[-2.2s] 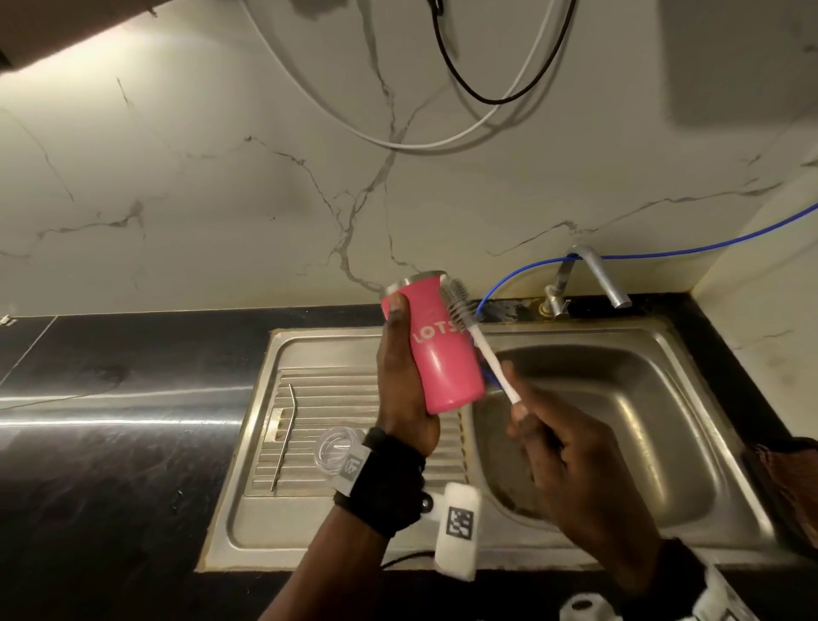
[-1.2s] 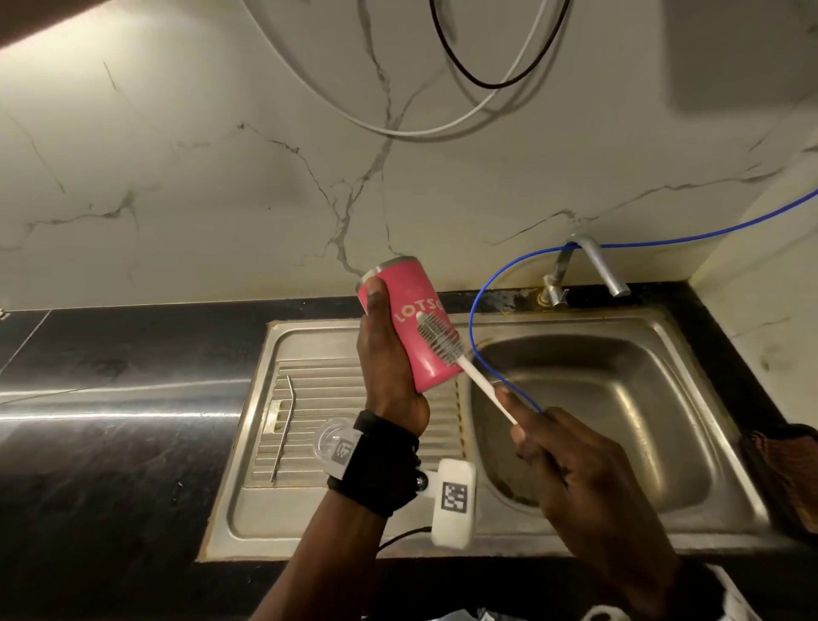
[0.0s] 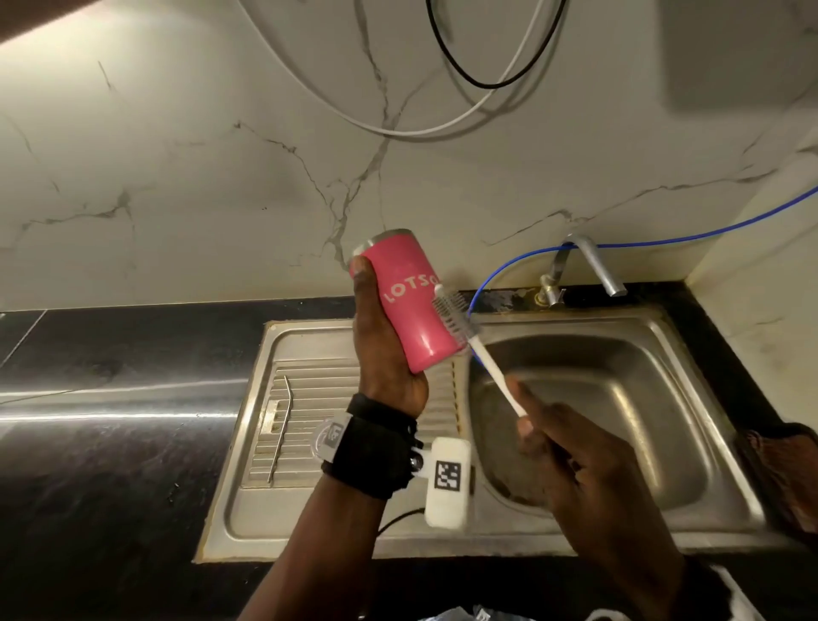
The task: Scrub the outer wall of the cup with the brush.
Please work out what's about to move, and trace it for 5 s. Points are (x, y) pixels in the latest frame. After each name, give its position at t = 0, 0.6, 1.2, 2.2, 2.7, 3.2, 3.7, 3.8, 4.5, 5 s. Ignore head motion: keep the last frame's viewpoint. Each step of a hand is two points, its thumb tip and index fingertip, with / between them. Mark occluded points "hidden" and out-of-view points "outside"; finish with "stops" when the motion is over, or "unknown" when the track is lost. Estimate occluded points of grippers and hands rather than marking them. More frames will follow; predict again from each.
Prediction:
pink cartoon bear cup: (412, 301) (430, 322) (427, 332) (451, 343) (442, 343) (419, 328) (399, 322) (415, 328) (404, 315) (408, 320)
white bottle brush with gray bristles: (489, 362) (478, 340) (485, 370) (499, 321) (465, 356) (463, 376) (474, 407) (464, 391) (486, 394) (483, 377)
left hand: (365, 270)/(409, 267) (415, 292)/(431, 289) (402, 280)/(410, 290) (417, 290)/(458, 300) (413, 291)/(439, 308) (381, 279)/(409, 293) (370, 278)/(386, 290) (392, 283)/(400, 296) (371, 272)/(399, 276) (370, 278)/(407, 276)
right hand: (528, 432)/(514, 377) (524, 405)/(505, 349) (525, 437)/(508, 378) (530, 388)/(523, 332) (511, 419)/(494, 363) (507, 434)/(490, 381) (520, 459)/(497, 406) (511, 444)/(493, 392) (534, 452)/(515, 398) (525, 435)/(507, 384)

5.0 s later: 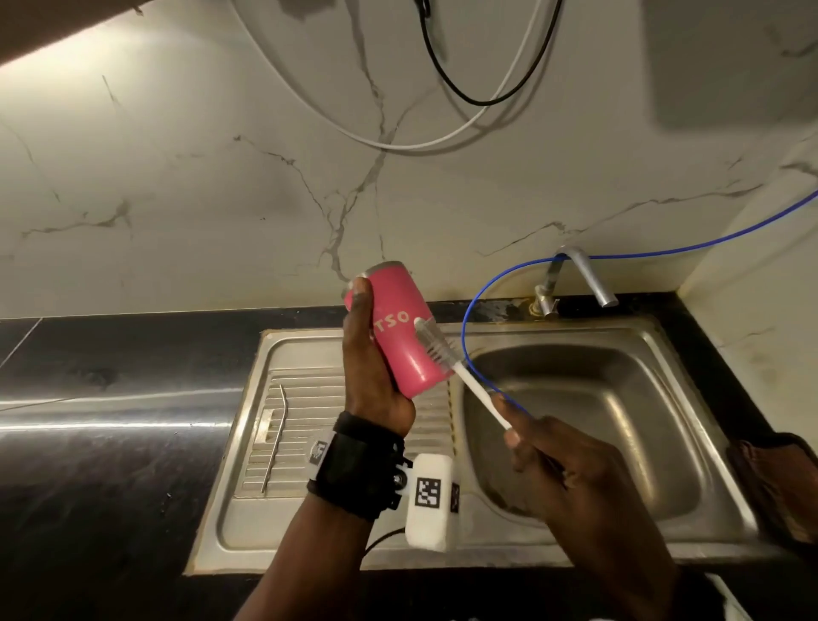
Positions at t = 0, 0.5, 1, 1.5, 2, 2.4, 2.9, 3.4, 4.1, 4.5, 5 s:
pink cartoon bear cup: (401, 329) (421, 338) (416, 333) (426, 336) (418, 337) (413, 329) (426, 334) (423, 338) (393, 319) (401, 323) (377, 322)
white bottle brush with gray bristles: (474, 385) (479, 368) (478, 361) (470, 366) (460, 370) (466, 378) (473, 351) (476, 352) (470, 385) (458, 392) (469, 408)
left hand: (364, 287)/(401, 286) (376, 295)/(424, 295) (373, 291)/(422, 286) (393, 290)/(420, 291) (370, 284)/(404, 301) (362, 277)/(397, 297) (375, 284)/(421, 293) (368, 292)/(420, 295) (338, 280)/(395, 285) (348, 281)/(396, 290) (318, 282)/(372, 285)
right hand: (516, 443)/(497, 392) (519, 430)/(505, 376) (521, 426)/(507, 374) (512, 424)/(497, 373) (503, 432)/(486, 379) (505, 442)/(488, 389) (513, 415)/(505, 357) (512, 416)/(506, 357) (515, 451)/(497, 396) (511, 452)/(490, 398) (519, 470)/(495, 413)

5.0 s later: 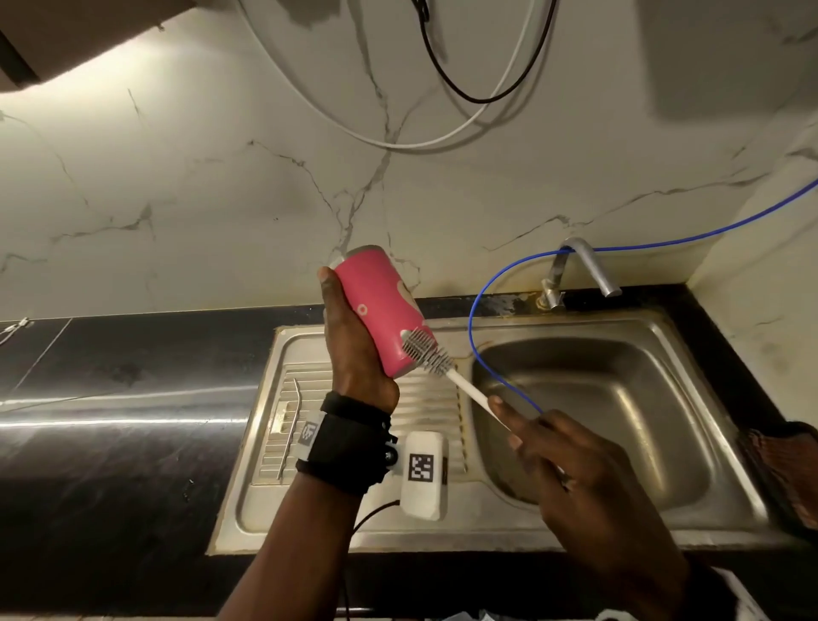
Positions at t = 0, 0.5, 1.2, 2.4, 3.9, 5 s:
pink cartoon bear cup: (383, 311) (385, 311) (431, 324) (423, 323) (412, 321) (403, 306)
white bottle brush with gray bristles: (469, 388) (471, 383) (456, 336) (458, 320) (453, 367) (467, 351)
left hand: (327, 274)/(378, 277) (328, 275)/(392, 274) (402, 286)/(439, 297) (402, 273)/(418, 281) (383, 269)/(427, 283) (361, 268)/(412, 268)
right hand: (517, 446)/(493, 391) (515, 441)/(493, 388) (496, 391)/(482, 346) (497, 376)/(483, 329) (500, 419)/(482, 371) (511, 419)/(493, 365)

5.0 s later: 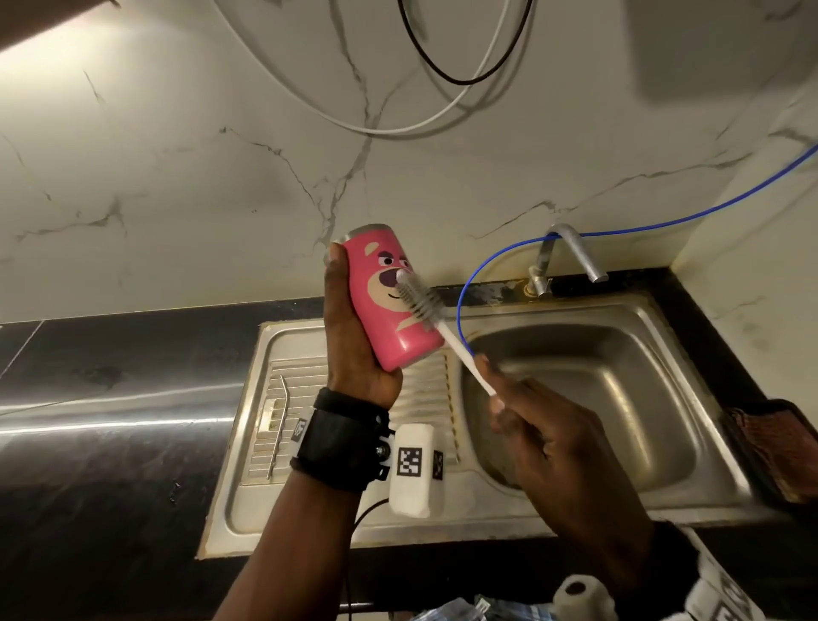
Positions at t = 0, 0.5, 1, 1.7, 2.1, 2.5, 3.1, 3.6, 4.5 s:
pink cartoon bear cup: (389, 298) (432, 330) (431, 330) (400, 314) (408, 316) (430, 334) (406, 318) (397, 313) (379, 302)
white bottle brush with gray bristles: (455, 343) (449, 290) (442, 308) (460, 349) (460, 329) (462, 300) (449, 353) (454, 371) (465, 381)
left hand: (344, 260)/(397, 259) (402, 262)/(430, 289) (397, 266)/(434, 289) (362, 254)/(405, 264) (366, 261)/(415, 263) (397, 268)/(439, 284) (367, 266)/(419, 276) (359, 254)/(388, 272) (338, 251)/(370, 263)
right hand: (502, 410)/(482, 356) (491, 354)/(474, 297) (492, 368)/(468, 311) (499, 411)/(477, 360) (499, 396)/(484, 338) (502, 363)/(491, 309) (490, 407)/(477, 360) (503, 427)/(484, 376) (513, 432)/(493, 390)

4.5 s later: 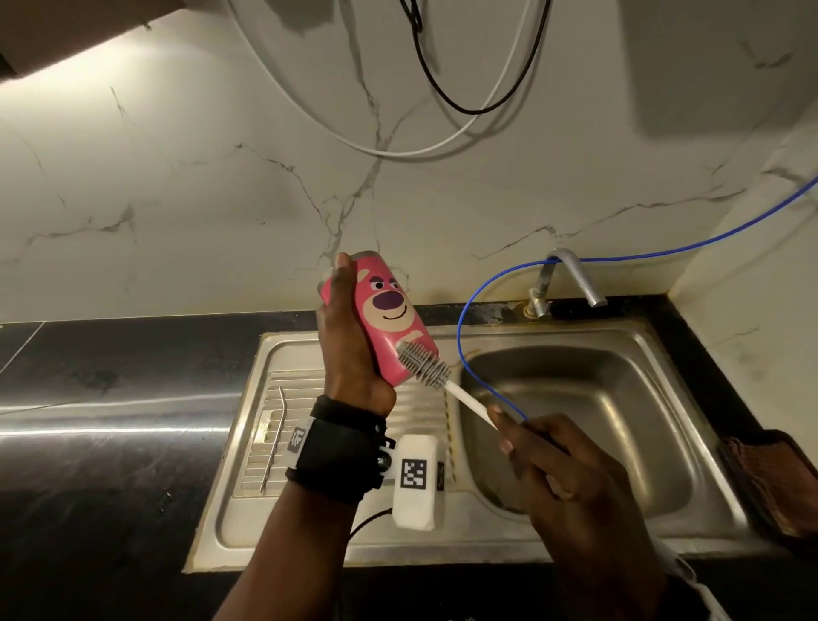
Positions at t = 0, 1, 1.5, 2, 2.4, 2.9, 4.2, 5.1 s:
pink cartoon bear cup: (383, 318) (389, 303) (411, 338) (415, 350) (417, 346) (426, 353) (421, 342) (399, 338)
white bottle brush with gray bristles: (465, 398) (480, 362) (450, 376) (441, 378) (449, 361) (458, 361) (470, 347) (475, 404)
left hand: (347, 266)/(375, 279) (343, 261)/(396, 264) (373, 298)/(418, 304) (378, 300)/(421, 313) (377, 291)/(407, 311) (390, 297)/(419, 317) (373, 297)/(430, 303) (350, 298)/(402, 307)
right hand: (512, 451)/(493, 408) (515, 411)/(501, 367) (484, 422)/(476, 382) (482, 427)/(469, 383) (485, 411)/(477, 368) (496, 410)/(482, 367) (508, 400)/(495, 359) (525, 446)/(506, 407)

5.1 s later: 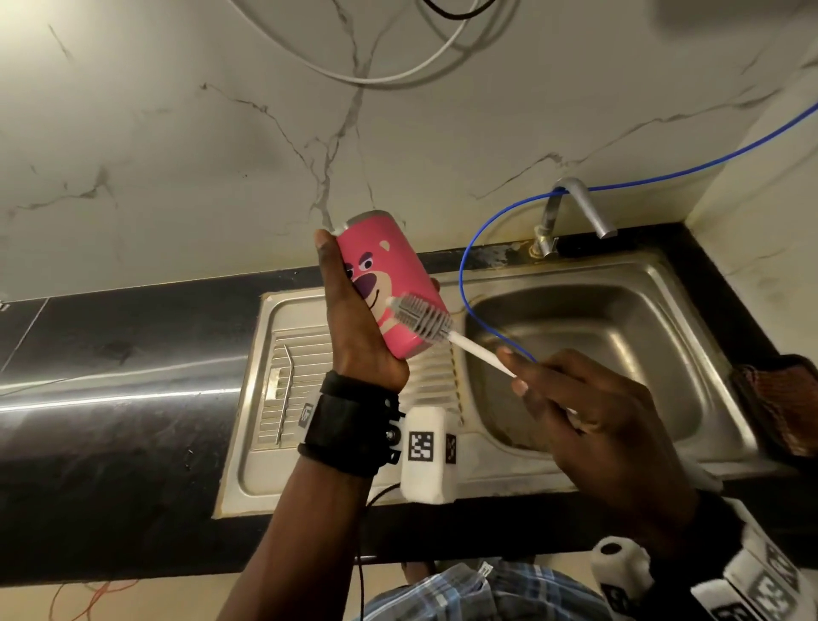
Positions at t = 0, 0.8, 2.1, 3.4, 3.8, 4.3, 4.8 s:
pink cartoon bear cup: (390, 284) (422, 301) (385, 270) (396, 280) (379, 278) (384, 277) (399, 294)
white bottle brush with gray bristles: (473, 347) (458, 263) (456, 333) (467, 323) (462, 332) (469, 320) (462, 286)
left hand: (333, 244)/(391, 251) (366, 247)/(438, 250) (332, 222)/(376, 229) (336, 221)/(401, 234) (317, 223)/(385, 233) (324, 224)/(392, 235) (336, 241)/(414, 246)
right hand: (526, 386)/(505, 348) (501, 306)/(491, 265) (498, 378)/(481, 334) (511, 365)/(495, 324) (504, 379)/(484, 334) (512, 368)/(493, 326) (500, 335)/(484, 296)

